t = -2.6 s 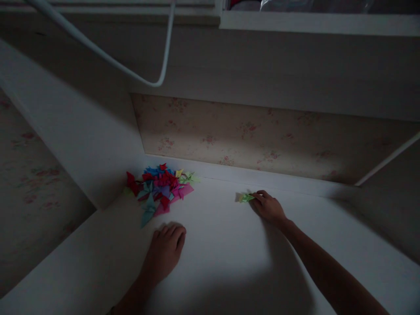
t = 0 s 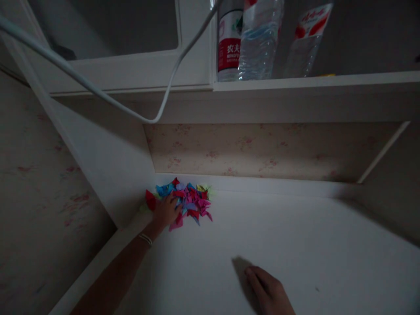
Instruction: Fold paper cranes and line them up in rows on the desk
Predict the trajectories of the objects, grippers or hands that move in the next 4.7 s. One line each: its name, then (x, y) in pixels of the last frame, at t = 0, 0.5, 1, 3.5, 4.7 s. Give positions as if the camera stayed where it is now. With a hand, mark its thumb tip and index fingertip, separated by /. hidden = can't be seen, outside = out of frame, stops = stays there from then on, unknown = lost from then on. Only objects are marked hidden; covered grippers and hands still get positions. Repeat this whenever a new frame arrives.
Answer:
left hand: (185, 206)/(185, 200) (167, 215)/(169, 212) unknown
right hand: (248, 273)/(242, 275) (250, 267)/(245, 278) (251, 268)/(245, 277) (247, 304)/(234, 298) (244, 300)/(234, 297)

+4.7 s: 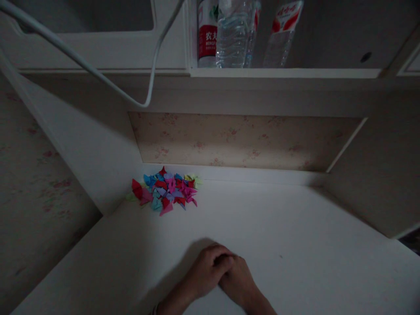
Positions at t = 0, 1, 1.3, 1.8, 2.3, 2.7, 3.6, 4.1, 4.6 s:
red paper crane: (180, 201) (185, 197) (206, 227) (221, 243) (220, 239) stops
left hand: (231, 260)/(237, 261) (183, 203)/(186, 194) (205, 232)/(208, 224) (217, 245)/(217, 244) (213, 241)/(214, 245) stops
right hand: (219, 268)/(210, 267) (221, 246)/(228, 265) (227, 240)/(226, 250) (227, 240)/(222, 246) (228, 238)/(222, 240) (227, 239)/(225, 245) (229, 238)/(226, 247) (228, 239)/(225, 245) (228, 240)/(225, 249)

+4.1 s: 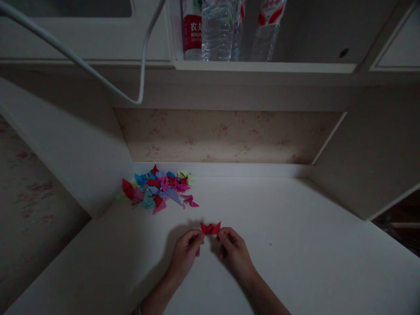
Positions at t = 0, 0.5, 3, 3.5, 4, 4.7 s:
red paper crane: (211, 229) (211, 230) (235, 179) stops
left hand: (203, 234)/(204, 239) (204, 235)/(205, 240) (233, 177)/(230, 175) (232, 176)/(229, 175) (233, 179)/(230, 177) (239, 185)/(238, 182)
right hand: (220, 231)/(218, 238) (221, 232)/(218, 241) (212, 244)/(211, 250) unknown

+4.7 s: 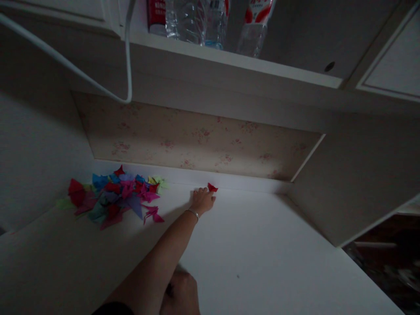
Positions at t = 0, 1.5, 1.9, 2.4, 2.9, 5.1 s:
left hand: (215, 198)/(214, 194) (215, 208)/(215, 209) (157, 248)/(152, 254) (134, 268)/(130, 265) (139, 261)/(132, 267) (142, 247)/(149, 249)
right hand: (162, 285)/(153, 291) (163, 281)/(152, 286) (164, 278)/(157, 284) (160, 273)/(159, 281) (153, 281)/(152, 286) (105, 212)/(107, 207)

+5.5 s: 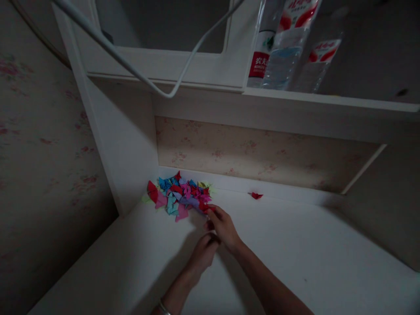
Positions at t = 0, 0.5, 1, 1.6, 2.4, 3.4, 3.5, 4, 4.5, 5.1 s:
red paper crane: (204, 207) (233, 245) (232, 244) (231, 242) (235, 241) (232, 243) (232, 243) (233, 245) (261, 202) (258, 199)
left hand: (220, 239)/(221, 241) (230, 244)/(229, 243) (229, 244)/(227, 249) (228, 242)/(224, 247) (227, 242)/(226, 247) (224, 246)/(224, 251) (224, 246)/(224, 251) (224, 248)/(226, 253) stops
right hand: (210, 209)/(205, 207) (240, 245)/(234, 249) (242, 243)/(236, 249) (239, 246)/(235, 254) unknown

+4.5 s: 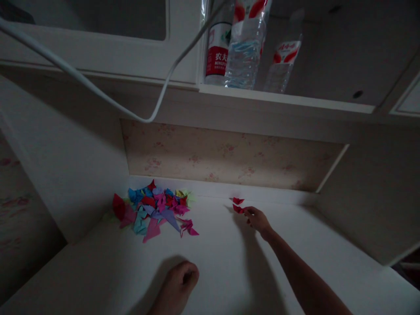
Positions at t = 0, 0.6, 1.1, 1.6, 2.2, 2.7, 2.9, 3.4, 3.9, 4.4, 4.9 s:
left hand: (198, 271)/(198, 280) (198, 271)/(197, 280) (196, 270)/(197, 279) (195, 275)/(198, 282) (198, 276)/(200, 284) (196, 281)/(200, 285) stops
right hand: (245, 211)/(243, 213) (246, 206)/(242, 206) (247, 207)/(245, 205) (250, 239)/(250, 230) (236, 293)/(231, 295) (235, 297)/(230, 295) (235, 296)/(230, 296) (235, 295)/(230, 295) (235, 297)/(230, 297) (235, 296)/(230, 295) (236, 298)/(232, 293)

